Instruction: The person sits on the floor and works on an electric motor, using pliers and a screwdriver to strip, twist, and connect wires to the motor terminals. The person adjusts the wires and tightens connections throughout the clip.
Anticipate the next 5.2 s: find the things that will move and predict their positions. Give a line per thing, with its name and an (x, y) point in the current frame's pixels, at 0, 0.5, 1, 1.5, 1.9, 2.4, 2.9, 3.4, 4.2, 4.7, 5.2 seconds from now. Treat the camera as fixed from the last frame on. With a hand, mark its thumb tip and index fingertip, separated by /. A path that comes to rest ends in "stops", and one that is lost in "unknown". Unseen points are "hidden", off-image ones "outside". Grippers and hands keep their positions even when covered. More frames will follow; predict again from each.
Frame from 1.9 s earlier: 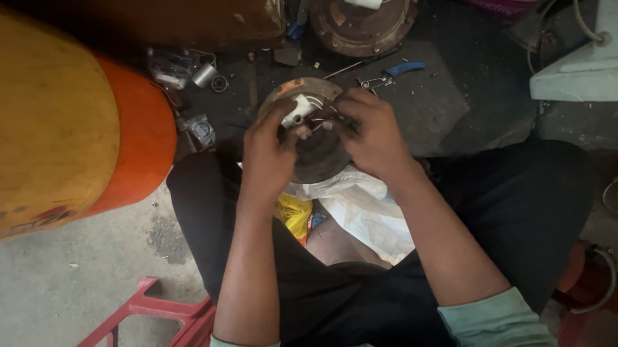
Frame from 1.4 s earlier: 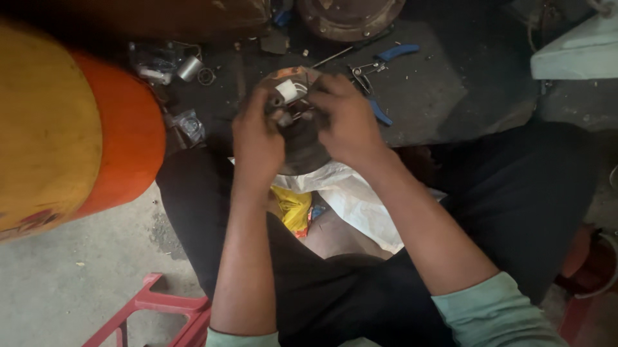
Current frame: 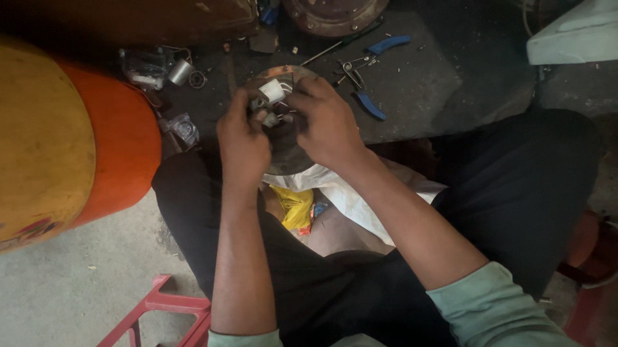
green-handled screwdriver: hidden hidden hidden (323, 102) (349, 146) (331, 147) (329, 144) (328, 140) (322, 136) (315, 131) (311, 131)
round fan motor with capacitor and wires: (284, 118) (284, 118) (285, 119) (289, 120) (292, 123) (294, 122) (295, 123) (296, 122) (289, 121) stops
left hand: (257, 116)/(260, 95) (259, 116)/(261, 95) (261, 117)/(259, 98) (278, 127)/(268, 92) (299, 116)/(296, 102) (296, 117)/(293, 113) (294, 112)/(291, 112) (291, 111)/(288, 110) (287, 108)/(285, 106) (285, 101)/(288, 90) (285, 103)/(287, 95)
right hand: (297, 120)/(286, 102) (300, 123)/(287, 108) (300, 119)/(285, 103) (307, 124)/(298, 97) (344, 152)/(338, 128) (319, 153)/(320, 138) (317, 147)/(316, 134) (316, 143)/(313, 131) (309, 141)/(308, 127) (300, 133)/(306, 118) (300, 135)/(306, 120)

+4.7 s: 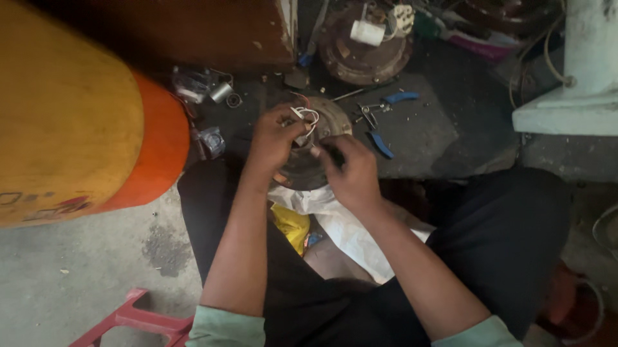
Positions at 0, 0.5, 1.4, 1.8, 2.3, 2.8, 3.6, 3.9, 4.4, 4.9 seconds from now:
green-handled screwdriver: (330, 154) (327, 154) (324, 159) (322, 160) (321, 161) (319, 163) (319, 164) stops
left hand: (306, 127)/(309, 118) (305, 128)/(308, 123) (303, 132)/(304, 129) (302, 133)/(304, 128) (302, 134)/(301, 133) (298, 136)/(300, 128) stops
right hand: (317, 154)/(324, 142) (317, 156)/(324, 144) (312, 158)/(319, 148) (312, 160)/(318, 148) (311, 162)/(317, 150) (310, 162)/(316, 151) (311, 168)/(316, 154) (311, 167)/(316, 155) (309, 169)/(316, 155) (311, 162)/(315, 154)

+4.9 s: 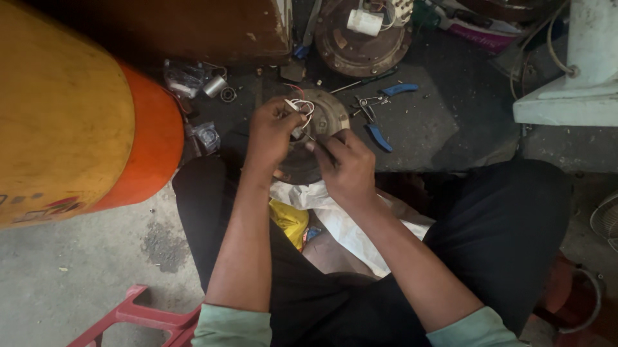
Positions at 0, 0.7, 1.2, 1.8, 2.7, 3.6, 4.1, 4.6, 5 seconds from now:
left hand: (302, 118)/(305, 111) (301, 120)/(303, 109) (301, 119)/(305, 112) (306, 109)/(304, 116) (302, 107)/(303, 113) stops

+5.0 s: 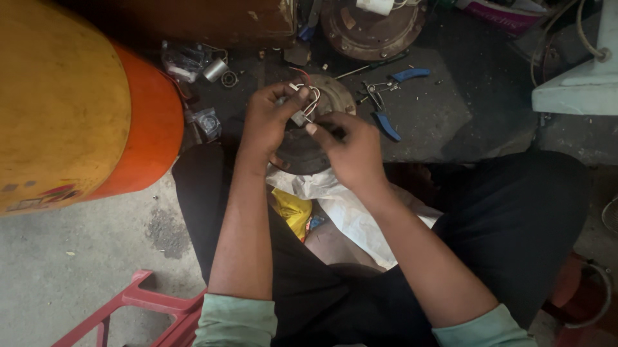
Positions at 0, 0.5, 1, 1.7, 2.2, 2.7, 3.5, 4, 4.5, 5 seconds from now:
green-handled screwdriver: (331, 131) (330, 130) (323, 122) (332, 132) (328, 139) (330, 137) (335, 135) stops
round fan motor with capacitor and wires: (306, 123) (306, 124) (307, 122) (308, 123) (314, 133) stops
left hand: (306, 91)/(307, 99) (306, 92)/(308, 98) (309, 95)/(310, 97) (307, 94)/(304, 95) (295, 93)/(301, 104) (300, 92)/(304, 103) (316, 100)/(320, 99) stops
right hand: (311, 131)/(318, 123) (312, 129)/(315, 119) (320, 136)/(310, 117) (321, 139)/(327, 123) (320, 141)/(322, 123) (320, 138)/(319, 121) (323, 133)/(325, 127) (331, 146)/(322, 129) (328, 137)/(329, 127) (322, 141)/(327, 124)

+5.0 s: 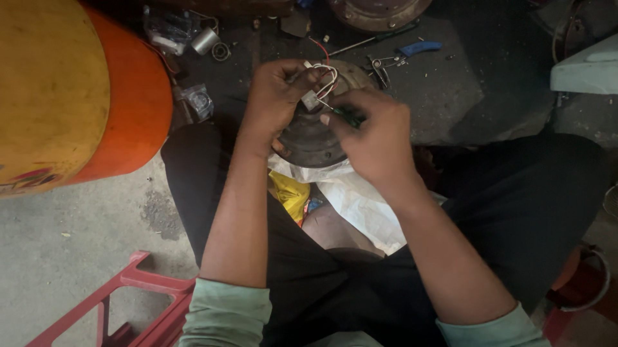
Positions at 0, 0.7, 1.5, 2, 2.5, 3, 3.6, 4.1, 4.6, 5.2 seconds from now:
green-handled screwdriver: (343, 115) (341, 113) (340, 116) (332, 113) (332, 115) (326, 114) (328, 114) (340, 118) (340, 114) (331, 108)

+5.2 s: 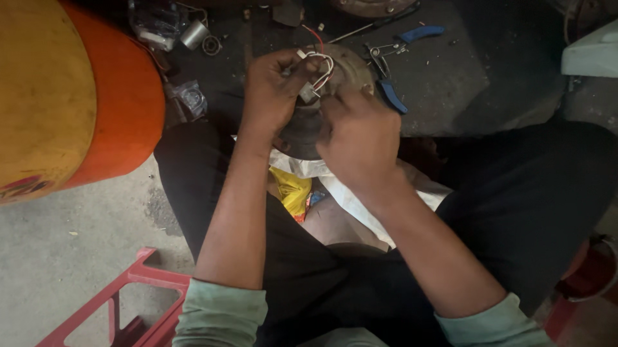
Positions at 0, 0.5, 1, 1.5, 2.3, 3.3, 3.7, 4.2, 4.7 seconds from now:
green-handled screwdriver: (325, 101) (333, 106) (335, 106) (337, 106) (334, 106) (318, 101) (322, 101) (333, 107) (339, 106)
left hand: (315, 63)/(317, 65) (311, 63)/(314, 66) (309, 59)/(314, 59) (307, 60)/(313, 61) (303, 55)/(309, 62) (307, 58)/(313, 56) (301, 56)/(306, 59) (304, 53)/(308, 62) (306, 55)/(309, 58)
right hand: (330, 119)/(325, 105) (324, 104)/(327, 100) (323, 116)/(324, 98) (314, 107)/(323, 98) (321, 114)/(323, 97) (318, 112)/(313, 98) (322, 114)/(313, 97) (319, 113)/(319, 92) (318, 104)/(322, 94)

